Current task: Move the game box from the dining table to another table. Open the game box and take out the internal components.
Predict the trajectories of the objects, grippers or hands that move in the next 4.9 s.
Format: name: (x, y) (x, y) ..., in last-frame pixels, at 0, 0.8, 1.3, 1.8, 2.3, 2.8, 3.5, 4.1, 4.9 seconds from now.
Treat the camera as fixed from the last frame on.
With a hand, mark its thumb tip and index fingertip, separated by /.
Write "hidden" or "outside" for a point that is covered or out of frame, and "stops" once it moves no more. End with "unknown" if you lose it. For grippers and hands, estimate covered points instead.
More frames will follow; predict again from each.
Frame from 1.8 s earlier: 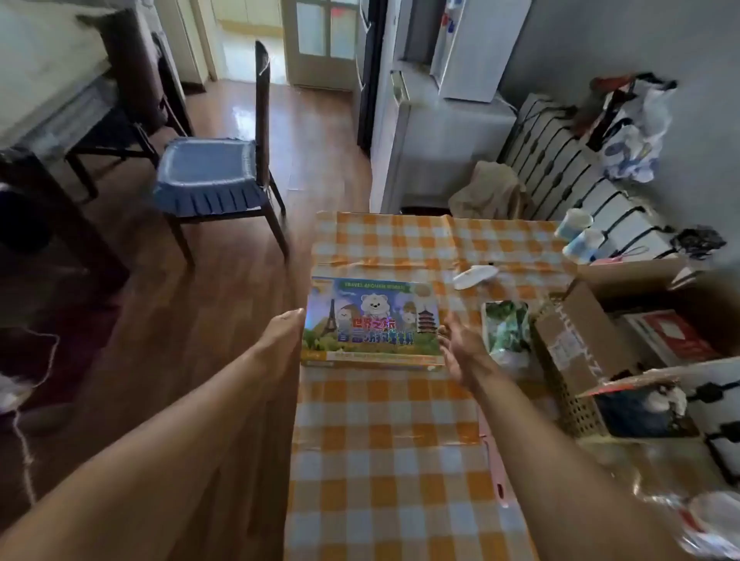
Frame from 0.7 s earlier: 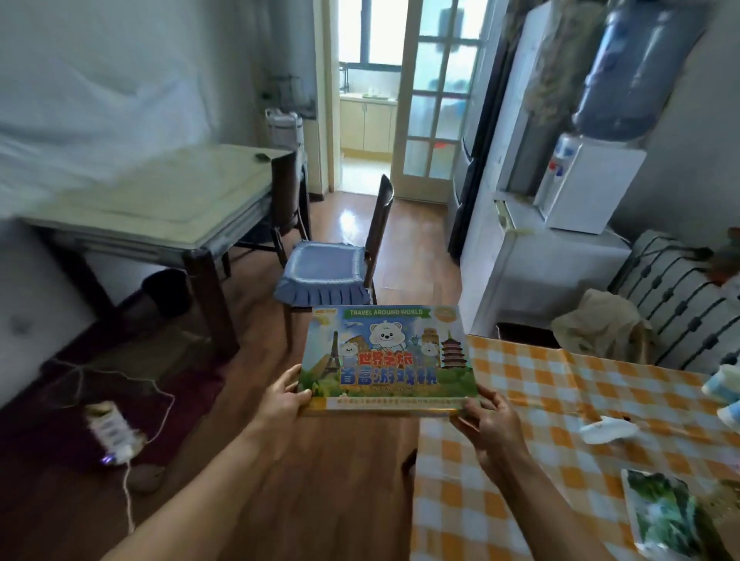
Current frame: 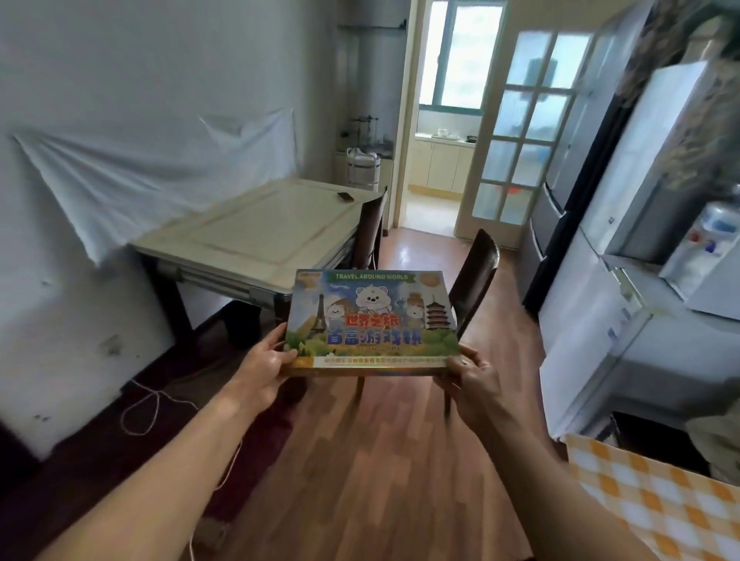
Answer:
colorful board game box: (371, 320) (339, 213) (319, 188) (290, 190) (272, 194) (263, 214) (278, 229) stops
left hand: (297, 355)/(288, 326) (301, 237)/(294, 224) (290, 210)/(281, 200) (271, 211)/(259, 205) (256, 213)/(244, 210) (258, 231)/(243, 231) (267, 245)/(255, 244) (269, 244)/(263, 238) (263, 236)/(256, 234)
right hand: (447, 360)/(450, 349) (385, 227)/(385, 222) (357, 198)/(355, 195) (324, 194)/(323, 191) (303, 197)/(301, 192) (291, 213)/(287, 209) (299, 226)/(296, 225) (297, 224)/(300, 224) (291, 220)/(289, 222)

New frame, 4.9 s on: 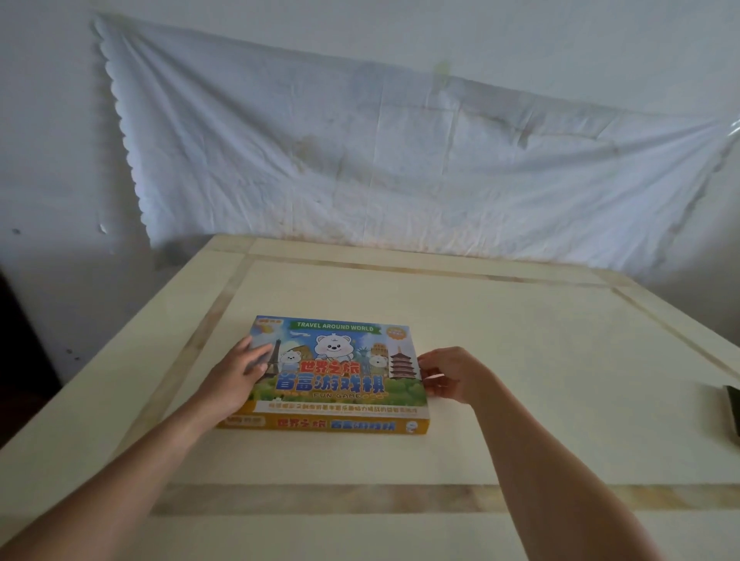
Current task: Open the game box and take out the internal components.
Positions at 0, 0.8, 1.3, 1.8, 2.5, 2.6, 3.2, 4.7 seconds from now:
colorful board game box: (331, 374) (330, 374) (330, 374) (324, 364) (299, 346) (301, 344) (279, 342) (186, 281)
white plastic component tray: hidden hidden hidden hidden (426, 364) (426, 362) (414, 363) (408, 379)
folding paper game board: hidden hidden hidden hidden (402, 349) (404, 348) (383, 344) (296, 283)
left hand: (264, 359)/(271, 340) (263, 360)/(271, 340) (264, 360)/(261, 341) (251, 352)/(256, 346) (205, 331)/(220, 331) (212, 333)/(225, 330) (263, 364)/(259, 366) (179, 304)/(175, 304)
right hand: (421, 368)/(415, 369) (432, 371)/(417, 342) (433, 379)/(426, 380) (410, 381)/(394, 382) (430, 366)/(424, 352) (430, 362)/(423, 349) (431, 363)/(425, 344) (481, 385)/(471, 367)

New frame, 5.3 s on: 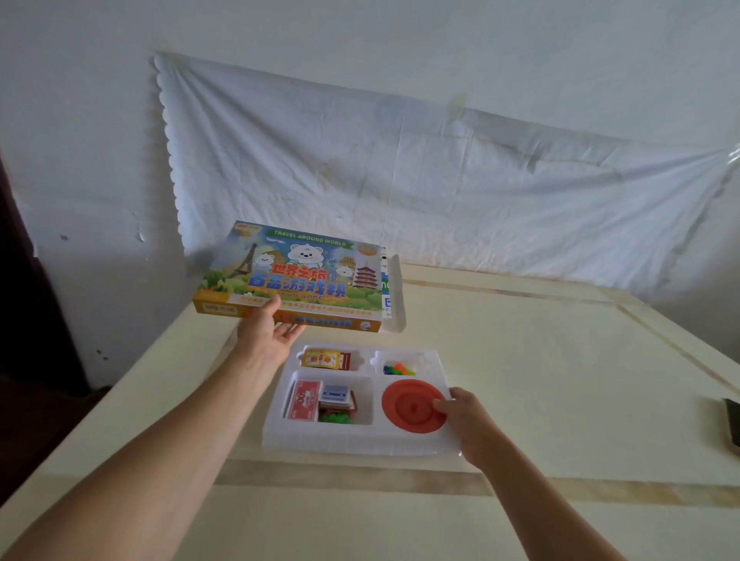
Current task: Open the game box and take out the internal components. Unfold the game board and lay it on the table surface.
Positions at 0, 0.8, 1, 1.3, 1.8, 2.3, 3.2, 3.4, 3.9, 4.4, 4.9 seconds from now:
colorful board game box: (296, 274) (309, 284) (313, 283) (286, 276) (332, 284) (355, 297) (346, 284) stops
white plastic component tray: (361, 398) (369, 399) (369, 399) (369, 399) (369, 399) (369, 399) (355, 364) (358, 349) (360, 335) (357, 335) (352, 335)
folding paper game board: (385, 288) (412, 298) (419, 299) (455, 289) (458, 249) (437, 292) (422, 324) (420, 312) (418, 304) (375, 321) (358, 385)
blue-topped card stack: (336, 397) (336, 396) (336, 396) (336, 396) (336, 396) (336, 396) (329, 362) (333, 348) (336, 336) hidden hidden
yellow-topped card stack: (326, 359) (330, 358) (330, 358) (330, 358) (330, 358) (330, 358) (320, 329) (324, 317) (328, 306) (326, 310) (323, 317)
left hand: (285, 299)/(284, 301) (296, 308)/(297, 312) (298, 310)/(298, 311) (277, 299)/(274, 300) (325, 294)/(317, 295) (341, 307)/(343, 304) (278, 349)/(290, 345) (285, 335)/(296, 331) (291, 322)/(301, 322) (318, 335)/(319, 316) (302, 340)/(324, 310)
right hand: (434, 406)/(430, 399) (433, 332)/(417, 329) (426, 329)/(421, 328) (487, 318)/(491, 316) (478, 289)/(481, 288) (456, 316)/(456, 314) (440, 356)/(440, 354) (437, 343)/(437, 340) (437, 331)/(435, 328) (429, 366)/(425, 360) (415, 382)/(432, 356)

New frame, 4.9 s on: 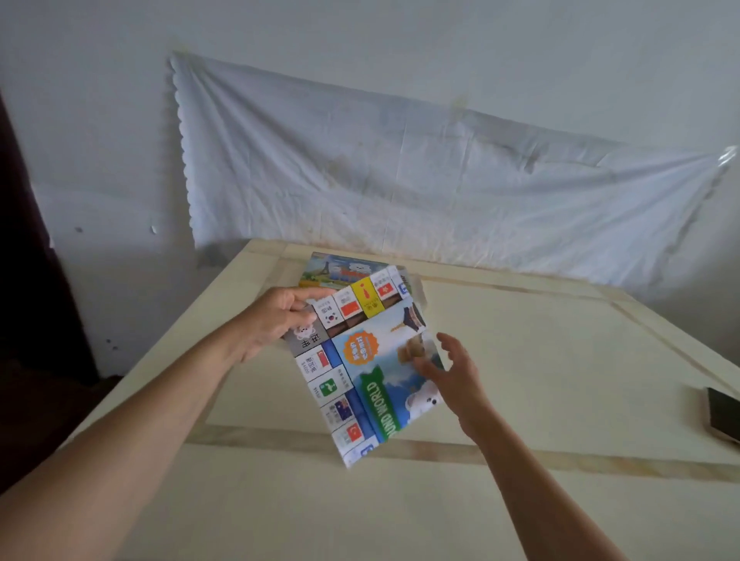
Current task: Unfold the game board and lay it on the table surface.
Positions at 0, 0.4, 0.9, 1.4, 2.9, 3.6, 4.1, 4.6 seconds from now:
folding paper game board: (364, 361) (395, 337) (379, 379) (373, 386) (366, 404) (399, 310) (373, 412) (354, 481)
left hand: (315, 318)/(335, 293) (334, 350)/(328, 323) (313, 348)/(319, 325) (309, 355)/(320, 338) (245, 372)/(242, 351) (220, 241)/(225, 240) (242, 308)/(243, 314) (245, 380)/(241, 355)
right hand: (416, 360)/(432, 338) (428, 367)/(434, 356) (445, 378)/(450, 387) (437, 382)/(445, 385) (507, 399)/(505, 409) (590, 283)/(590, 288) (523, 323)/(525, 334) (489, 402)/(491, 402)

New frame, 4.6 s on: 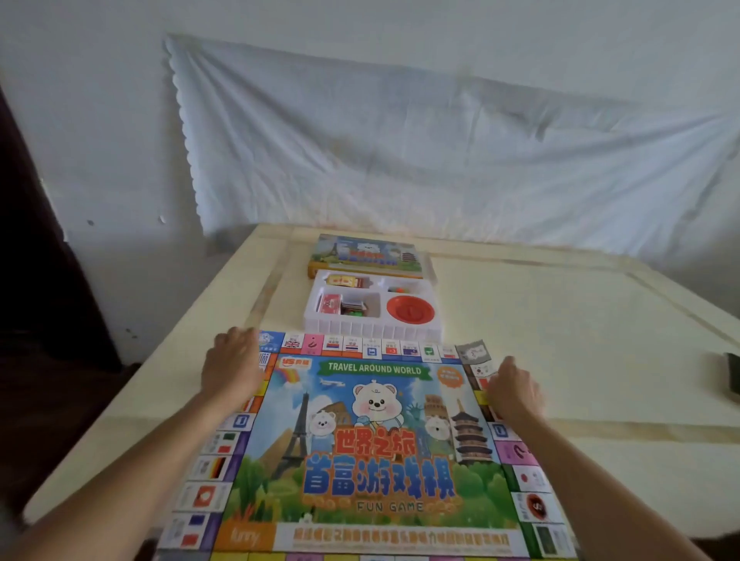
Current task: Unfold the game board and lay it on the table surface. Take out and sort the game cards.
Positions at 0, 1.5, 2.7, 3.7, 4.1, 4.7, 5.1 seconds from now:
folding paper game board: (372, 451) (373, 432) (376, 422) stops
blue-topped card stack: (354, 305) (354, 305) (359, 276) (316, 279) (316, 277) (341, 305) (348, 376)
yellow-topped card stack: (347, 280) (347, 280) (347, 280) (351, 265) (353, 259) (363, 306) (357, 380)
left hand: (261, 361)/(256, 336) (336, 336)/(329, 311) (346, 287)/(346, 286) (320, 272)/(319, 270) (320, 271)/(320, 266) (339, 277)/(359, 271) (340, 345)/(356, 347)
right hand: (502, 374)/(505, 374) (409, 339)/(410, 325) (364, 278)/(366, 277) unknown

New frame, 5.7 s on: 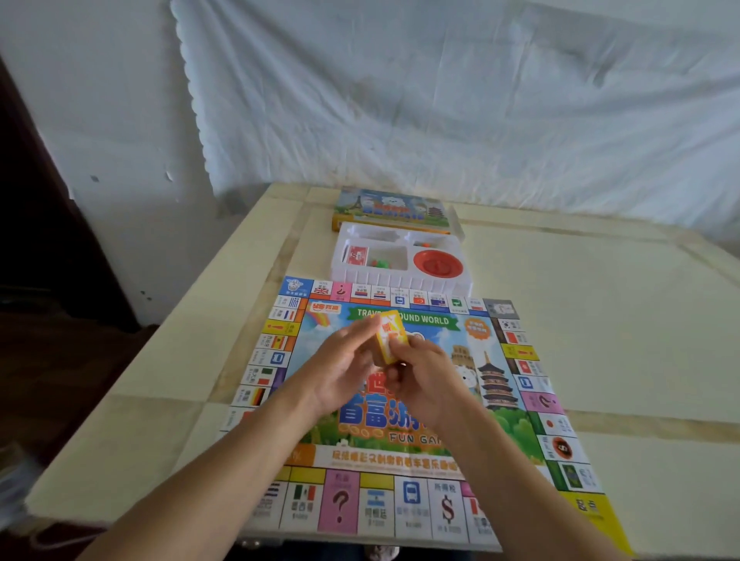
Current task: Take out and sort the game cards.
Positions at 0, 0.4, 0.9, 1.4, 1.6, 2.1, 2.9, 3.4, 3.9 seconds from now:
blue-topped card stack: (353, 339) (338, 326) (335, 325) stops
yellow-topped card stack: (391, 337) (360, 324) (379, 320) (378, 321) (380, 322) (384, 320) (385, 318) (390, 321) (383, 321)
left hand: (384, 316)/(395, 327) (364, 315)/(377, 314) (362, 321)/(369, 310) (358, 318)/(366, 308) (356, 320)/(357, 311) (356, 322)/(358, 307) (353, 317)/(360, 307) (354, 326)/(361, 316) (358, 322)/(357, 306)
right hand: (388, 342)/(378, 342) (362, 318)/(370, 321) (381, 319)/(385, 327) (380, 320)/(381, 326) (381, 319)/(380, 327) (386, 316)/(387, 326) (383, 320)/(388, 323) (393, 318)/(393, 324) (384, 317)/(385, 324)

